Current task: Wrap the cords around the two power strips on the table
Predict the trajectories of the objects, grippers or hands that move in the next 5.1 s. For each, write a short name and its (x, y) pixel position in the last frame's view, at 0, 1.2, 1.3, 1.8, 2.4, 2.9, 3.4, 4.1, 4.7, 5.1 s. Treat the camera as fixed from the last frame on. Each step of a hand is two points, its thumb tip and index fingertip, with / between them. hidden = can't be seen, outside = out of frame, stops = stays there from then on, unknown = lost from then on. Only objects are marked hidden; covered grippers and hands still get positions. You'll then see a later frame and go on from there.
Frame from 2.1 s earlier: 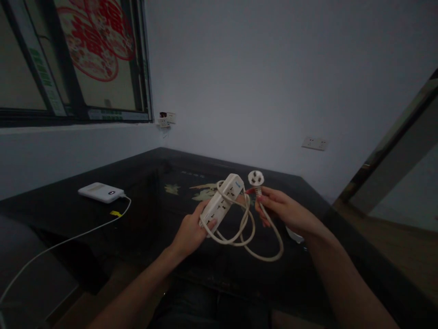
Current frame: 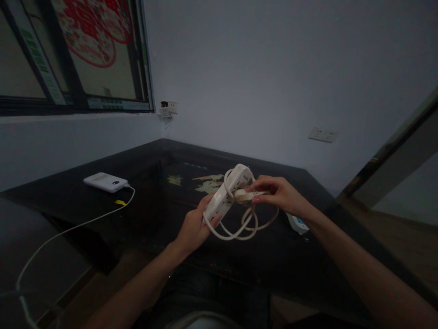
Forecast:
cream power strip with cord: (227, 196) (229, 200) (229, 197) (230, 194) (227, 199) (200, 187) (209, 205) (212, 208) (209, 209) (197, 199)
left hand: (218, 215)/(215, 196) (232, 237)/(221, 195) (231, 241)/(222, 192) (235, 235)/(220, 190) (225, 219)/(218, 197) (203, 201)/(194, 189) (206, 218)/(205, 202) (203, 221)/(209, 205) (200, 215)/(213, 213) (194, 202)/(197, 198)
right hand: (250, 199)/(247, 192) (235, 201)/(235, 205) (235, 201)/(235, 205) (238, 200)/(236, 202) (241, 191)/(233, 186) (220, 214)/(238, 186) (234, 194)/(228, 193) (222, 184)/(217, 178) (208, 195)/(202, 190) (212, 190)/(206, 173)

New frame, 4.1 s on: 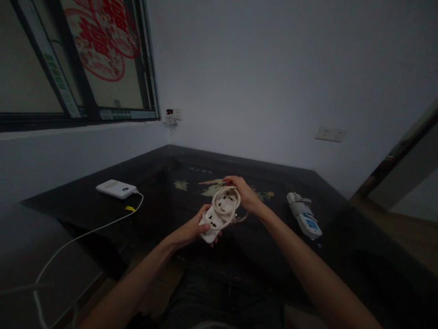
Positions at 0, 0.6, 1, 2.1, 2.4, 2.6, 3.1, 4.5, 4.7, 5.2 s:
cream power strip with cord: (220, 214) (217, 215) (205, 205) (193, 191) (192, 190) (192, 191) (193, 187) (187, 192) stops
white power strip with blue sockets and grey cord: (303, 215) (303, 215) (303, 215) (303, 215) (303, 215) (303, 215) (303, 215) (302, 208) (270, 187) (265, 175)
left hand: (210, 228)/(216, 211) (207, 222)/(220, 219) (201, 208)/(204, 204) (192, 194)/(189, 191) (191, 198)/(186, 188) (195, 200)/(190, 176) (206, 194)/(207, 185) (231, 200)/(233, 189) (265, 223)/(260, 204) (258, 215)/(257, 211)
right hand: (229, 190)/(223, 183) (215, 200)/(209, 196) (219, 196)/(212, 179) (208, 197)/(213, 185) (207, 199)/(211, 188) (207, 200)/(210, 192) (207, 200)/(209, 190) (287, 209)/(307, 194) (258, 202)/(279, 189) (267, 198)/(268, 192)

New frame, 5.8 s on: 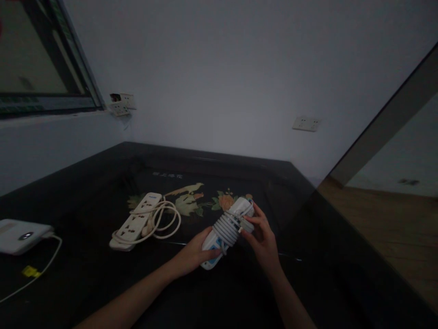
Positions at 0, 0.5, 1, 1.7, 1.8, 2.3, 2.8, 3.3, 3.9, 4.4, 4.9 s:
white power strip with blue sockets and grey cord: (227, 231) (227, 232) (226, 232) (214, 222) (214, 220) (217, 239) (204, 216) (214, 236) (220, 251) (218, 232) (216, 225)
left hand: (222, 252)/(224, 232) (223, 251)/(224, 232) (213, 250)/(218, 233) (206, 241)/(209, 227) (206, 238)/(208, 226) (203, 255)/(209, 242) (201, 229)/(201, 224) (207, 250)/(209, 243) (195, 269)/(211, 258) (202, 253)/(212, 243) (210, 244)/(210, 231)
right hand: (243, 231)/(244, 220) (243, 229)/(243, 218) (254, 225)/(254, 216) (236, 243)/(236, 222) (232, 248)/(233, 222) (264, 225)/(262, 221) (264, 224)/(256, 221) (291, 218)/(275, 204) (250, 231)/(249, 222) (239, 240)/(239, 230) (218, 256)/(215, 251)

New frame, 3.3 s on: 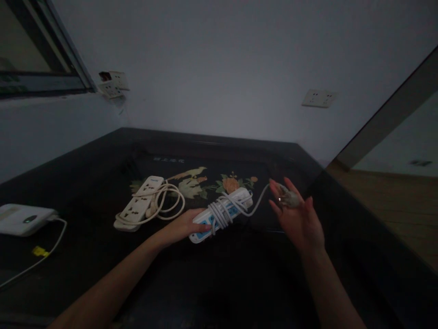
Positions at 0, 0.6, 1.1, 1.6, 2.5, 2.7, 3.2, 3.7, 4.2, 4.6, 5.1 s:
white power strip with blue sockets and grey cord: (221, 214) (228, 229) (224, 211) (222, 204) (225, 222) (228, 222) (216, 204) (231, 229) (225, 210) (220, 214) (226, 213)
left hand: (213, 228)/(215, 222) (202, 246)/(218, 235) (208, 230)/(218, 222) (216, 222)/(216, 211) (203, 240)/(216, 225) (208, 244)/(220, 231) (210, 219)/(212, 211) (208, 246)/(219, 235) (214, 227)/(219, 219) (212, 229)/(215, 221) (209, 232)/(219, 221)
right hand: (306, 193)/(287, 180) (258, 210)/(256, 201) (245, 219)/(246, 210) (225, 233)/(223, 229) (266, 211)/(263, 201) (255, 217)/(248, 199) (250, 214)/(250, 212) (256, 216)/(248, 205) (228, 240)/(228, 217) (262, 212)/(260, 203) (236, 230)/(224, 222)

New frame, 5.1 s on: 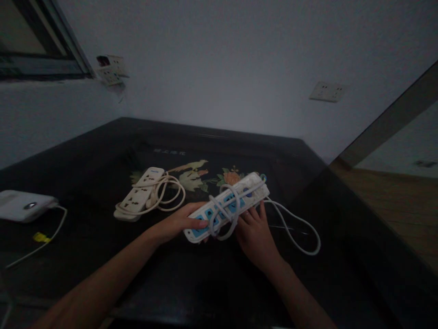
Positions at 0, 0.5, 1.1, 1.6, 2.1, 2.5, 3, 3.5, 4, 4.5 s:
white power strip with blue sockets and grey cord: (227, 207) (215, 204) (221, 203) (223, 234) (205, 185) (209, 187) (211, 192) (215, 194) (215, 194) (228, 226)
left hand: (209, 225)/(219, 215) (208, 214)/(211, 211) (207, 219)/(215, 214) (198, 248)/(210, 240) (204, 197)/(206, 193) (205, 198)/(206, 193) (207, 204)/(209, 195) (208, 208)/(213, 197) (208, 209)/(214, 197) (212, 240)/(222, 227)
right hand: (237, 224)/(224, 216) (274, 209)/(268, 215) (221, 241)/(212, 226) (268, 201)/(265, 194) (225, 242)/(219, 237) (230, 235)/(236, 230) (287, 223)/(293, 210) (306, 232)/(315, 220) (319, 221)/(316, 232) (287, 180)/(275, 183)

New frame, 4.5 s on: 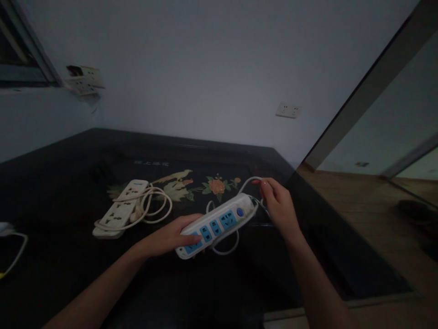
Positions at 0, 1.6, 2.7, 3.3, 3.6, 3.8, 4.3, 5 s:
white power strip with blue sockets and grey cord: (216, 225) (204, 208) (190, 190) (189, 189) (192, 190) (196, 195) (199, 196) (213, 212)
left hand: (203, 238)/(211, 227) (176, 220)/(201, 205) (173, 199)/(189, 203) (174, 198)/(188, 201) (177, 199)/(191, 202) (181, 202)/(196, 204) (185, 203)/(199, 197) (199, 219)/(206, 208)

